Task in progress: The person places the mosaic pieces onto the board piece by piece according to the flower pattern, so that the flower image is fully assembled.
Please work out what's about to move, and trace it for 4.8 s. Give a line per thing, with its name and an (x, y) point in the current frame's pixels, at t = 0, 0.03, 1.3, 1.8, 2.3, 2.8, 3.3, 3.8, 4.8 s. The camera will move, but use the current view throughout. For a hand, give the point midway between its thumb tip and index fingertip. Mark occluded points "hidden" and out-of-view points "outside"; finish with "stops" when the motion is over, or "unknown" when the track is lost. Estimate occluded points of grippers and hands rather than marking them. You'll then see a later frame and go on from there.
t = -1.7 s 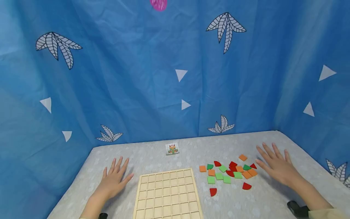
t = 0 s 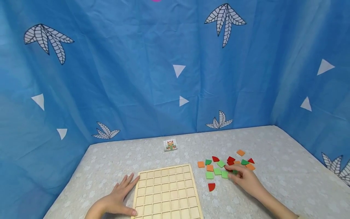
light green square tile: (225, 175) (225, 175) (224, 175) (200, 177) (177, 202) outside outside hidden hidden
right hand: (227, 173) (226, 174) (226, 177) (202, 177) (179, 202) outside outside outside (186, 181)

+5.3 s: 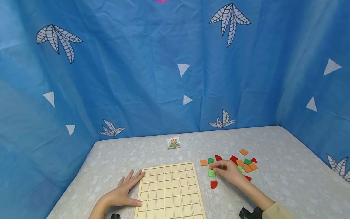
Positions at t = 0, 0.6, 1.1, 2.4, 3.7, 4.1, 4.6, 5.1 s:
light green square tile: (212, 173) (212, 173) (212, 173) (211, 173) (205, 172) (197, 173) (181, 185) (170, 203)
right hand: (211, 170) (212, 174) (212, 175) (212, 173) (206, 172) (198, 172) (182, 184) (171, 203)

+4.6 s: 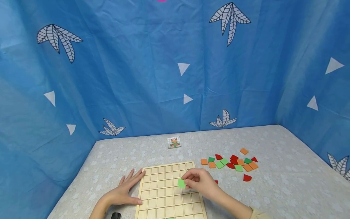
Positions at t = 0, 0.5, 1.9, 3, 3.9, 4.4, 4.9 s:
light green square tile: (182, 184) (170, 202) (170, 211) stops
right hand: (182, 183) (171, 202) (168, 210) (215, 157) (224, 163) stops

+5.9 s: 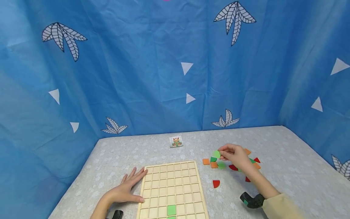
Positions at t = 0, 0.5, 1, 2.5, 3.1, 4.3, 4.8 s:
light green square tile: (217, 155) (187, 172) (174, 186) (171, 200) stops
right hand: (220, 154) (189, 171) (174, 186) (171, 198) (176, 186) (215, 166) (214, 166)

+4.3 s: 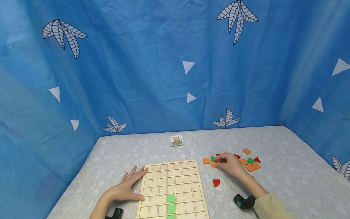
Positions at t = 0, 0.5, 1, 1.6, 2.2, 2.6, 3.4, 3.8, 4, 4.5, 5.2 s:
orange square tile: (214, 164) (214, 164) (214, 164) (209, 163) (191, 180) (184, 194) (181, 205) stops
right hand: (215, 165) (215, 166) (215, 164) (209, 162) (192, 179) (184, 194) (181, 205) (180, 208) (180, 206) (185, 190) (209, 161)

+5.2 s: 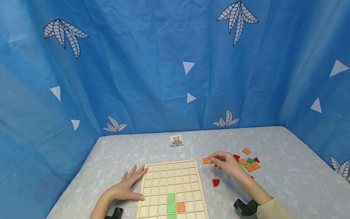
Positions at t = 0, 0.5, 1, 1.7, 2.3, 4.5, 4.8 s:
red quarter-circle tile: (216, 182) (216, 182) (215, 182) (211, 181) (200, 183) (188, 205) (188, 205)
right hand: (209, 161) (214, 177) (214, 184) (212, 182) (201, 183) (186, 203) (188, 200)

